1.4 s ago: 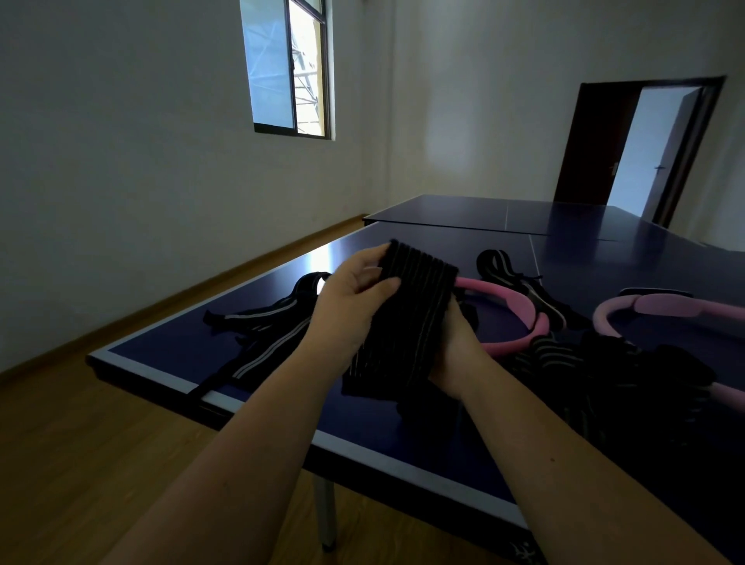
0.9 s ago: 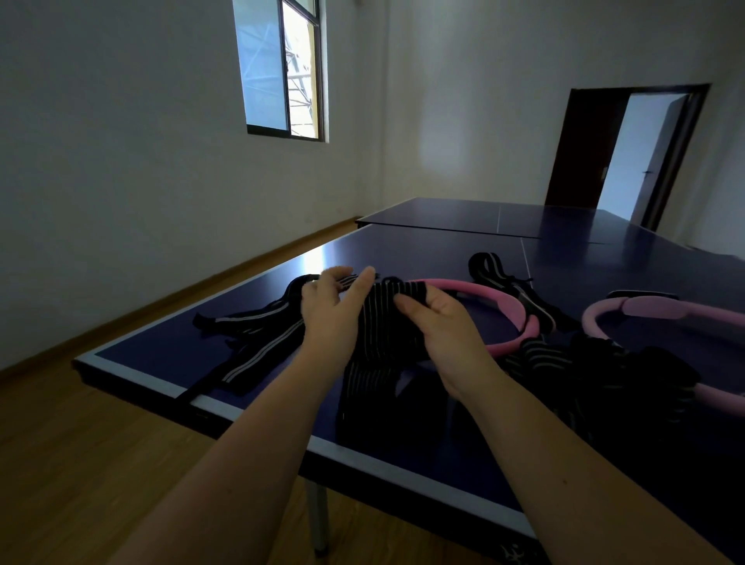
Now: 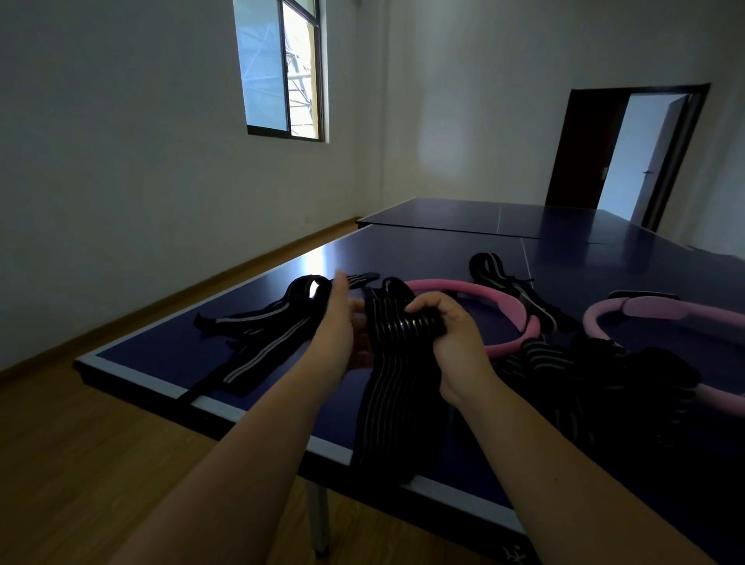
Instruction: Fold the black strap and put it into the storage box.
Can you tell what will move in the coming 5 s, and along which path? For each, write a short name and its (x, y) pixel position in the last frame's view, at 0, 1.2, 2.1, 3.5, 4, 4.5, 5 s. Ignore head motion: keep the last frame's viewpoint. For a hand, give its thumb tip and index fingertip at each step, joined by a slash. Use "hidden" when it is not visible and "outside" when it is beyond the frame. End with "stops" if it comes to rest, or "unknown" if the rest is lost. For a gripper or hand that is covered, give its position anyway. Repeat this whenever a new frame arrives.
black strap with thin pinstripes: (399, 355) (385, 340) (406, 337) (398, 402) stops
black strap with wide grey stripes: hidden (399, 291) (399, 291) (401, 297) (405, 294) (434, 281) (458, 277)
left hand: (348, 274)/(386, 306) (365, 313)/(348, 295) (384, 345)/(395, 330) (386, 315)/(394, 317) (387, 319)/(401, 316) (407, 296)/(407, 286) (417, 243)/(426, 257)
right hand: (419, 317)/(403, 309) (397, 352)/(406, 301) (416, 316)/(418, 304) (421, 323)/(404, 305) (412, 307)/(418, 299) (447, 236)/(458, 244) (476, 267)/(504, 258)

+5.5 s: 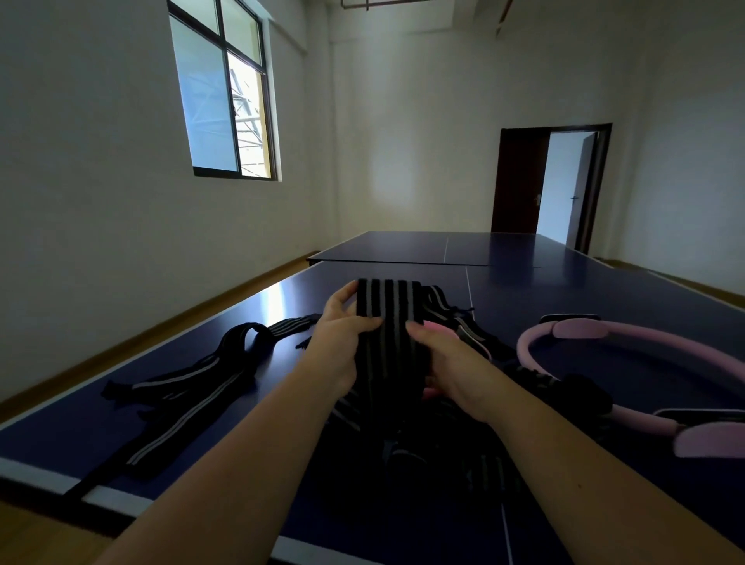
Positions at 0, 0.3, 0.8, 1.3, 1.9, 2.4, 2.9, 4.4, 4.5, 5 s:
black strap with wide grey stripes: (389, 344) (402, 355) (395, 347) (384, 359) (385, 360) (381, 357) (362, 359) (381, 384) (392, 384) (371, 421)
left hand: (379, 325)/(369, 287) (390, 319)/(397, 319) (369, 304)/(358, 295) (363, 321)/(357, 291) (359, 319)/(360, 333) (361, 312)/(378, 339) (328, 317)/(347, 328) (371, 371)/(380, 368) (352, 356)/(361, 355) (335, 378)/(339, 381)
right hand: (397, 332)/(386, 331) (418, 315)/(407, 314) (403, 327)/(420, 294) (405, 351)/(390, 317) (399, 335)/(383, 333) (397, 342)/(388, 333) (406, 330)/(388, 367) (405, 394)/(391, 361) (411, 380)/(406, 371) (386, 396)/(378, 386)

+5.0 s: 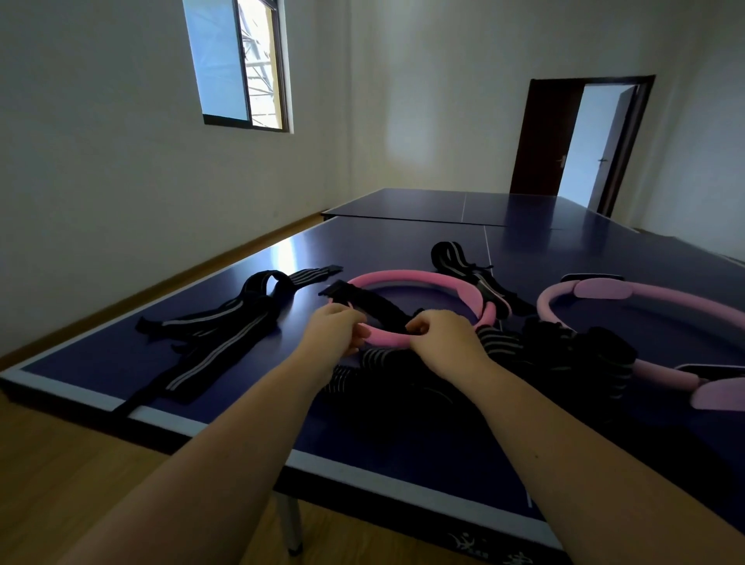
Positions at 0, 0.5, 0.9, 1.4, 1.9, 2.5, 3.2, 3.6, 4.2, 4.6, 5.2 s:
black strap with thin pinstripes: (370, 304) (374, 302) (372, 302) (389, 288) (446, 263) (463, 262) (486, 260) (459, 279) (464, 310) (471, 294) (455, 297)
left hand: (361, 320)/(365, 323) (360, 293)/(361, 290) (354, 291)/(353, 286) (369, 251)/(376, 255) (443, 255)/(419, 250) (457, 220)/(465, 210) (460, 200)/(478, 204) (441, 208)/(466, 219) (456, 277)/(467, 259) (461, 247)/(456, 232) (428, 221)/(422, 249)
right hand: (410, 338)/(401, 330) (392, 304)/(391, 294) (383, 320)/(388, 311) (389, 260)/(382, 263) (465, 204)/(449, 201) (491, 189)/(469, 181) (489, 245)/(486, 256) (477, 264)/(471, 218) (492, 255)/(477, 273) (506, 238)/(490, 251) (453, 310)/(476, 242)

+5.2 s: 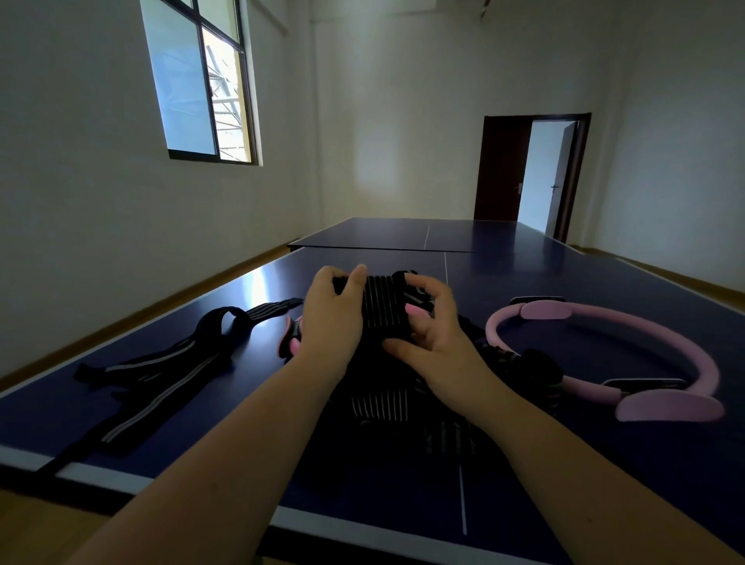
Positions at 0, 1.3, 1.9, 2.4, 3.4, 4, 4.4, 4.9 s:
black strap with thin pinstripes: (383, 332) (392, 335) (405, 342) (391, 308) (424, 338) (392, 360) (376, 360) (390, 374)
left hand: (359, 261)/(355, 287) (369, 236)/(373, 260) (386, 274)/(403, 301) (381, 252)/(380, 251) (403, 342)/(413, 348) (384, 332)/(389, 339) (367, 349)/(366, 345) (351, 324)/(357, 322)
right hand: (383, 344)/(401, 279) (419, 336)/(412, 352) (415, 329)/(428, 281) (387, 368)/(395, 326) (444, 330)/(444, 305) (415, 378)/(388, 350) (399, 383)/(388, 354) (385, 373)/(395, 349)

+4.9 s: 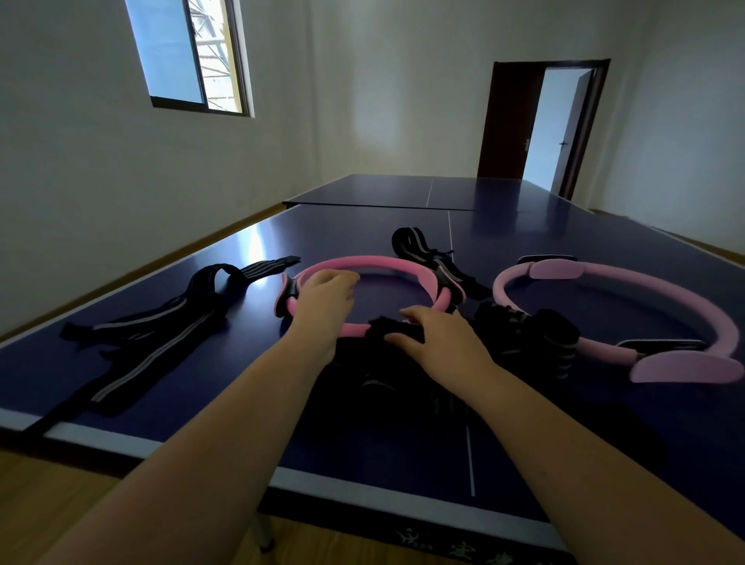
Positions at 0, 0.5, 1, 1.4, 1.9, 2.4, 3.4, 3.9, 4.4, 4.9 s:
black strap with double grey centre stripe: (149, 359) (149, 359) (161, 349) (196, 339) (249, 323) (258, 298) (284, 290) (270, 309) (251, 310) (215, 310)
left hand: (353, 280)/(359, 279) (193, 323)/(208, 311) (137, 379)/(120, 388) (194, 345)/(197, 353) (221, 324)/(220, 321) (213, 268)/(214, 263) (237, 311)/(260, 333) (237, 303)/(260, 299) (219, 322)/(231, 270) (193, 308)/(179, 269)
right hand: (390, 333)/(400, 309) (221, 322)/(221, 304) (171, 359)/(165, 343) (194, 317)/(185, 334) (261, 315)/(246, 291) (275, 290)/(263, 275) (313, 271)/(284, 245) (291, 310)/(275, 307) (279, 305)/(263, 287) (230, 326)/(235, 282)

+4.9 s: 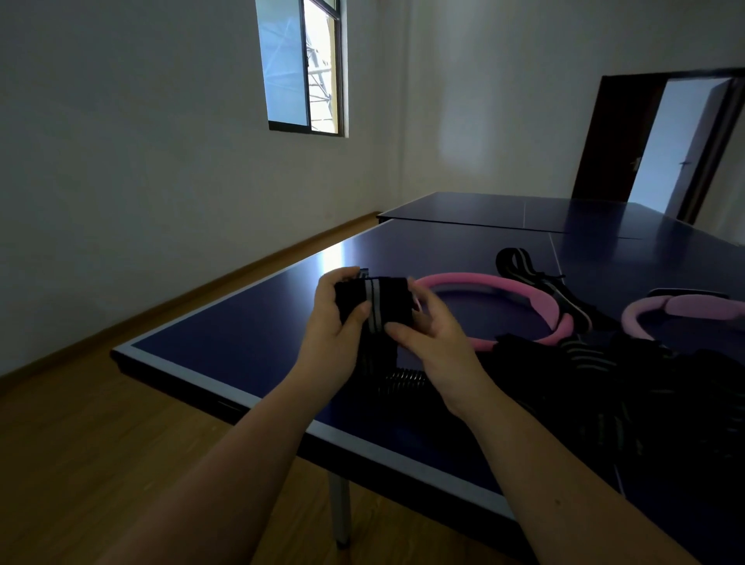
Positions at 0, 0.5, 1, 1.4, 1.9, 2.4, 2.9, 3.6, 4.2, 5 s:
black strap with double grey centre stripe: (375, 308) (387, 320) (379, 312) (377, 325) (358, 292) (367, 279) (455, 297) (662, 325) (678, 333) (728, 343)
left hand: (361, 303)/(362, 269) (379, 309)/(374, 289) (362, 330)/(369, 283) (377, 315)/(363, 292) (358, 293)/(353, 278) (364, 275)/(350, 259) (443, 282)/(433, 280) (653, 316)/(635, 303) (668, 321)/(663, 311) (614, 315)/(640, 316)
right hand: (390, 323)/(397, 284) (407, 320)/(395, 306) (386, 329)/(389, 303) (389, 315)/(386, 308) (371, 338)/(369, 331) (408, 322)/(395, 306) (496, 353)/(476, 326) (692, 342)/(691, 330) (684, 330)/(708, 293) (744, 321)/outside

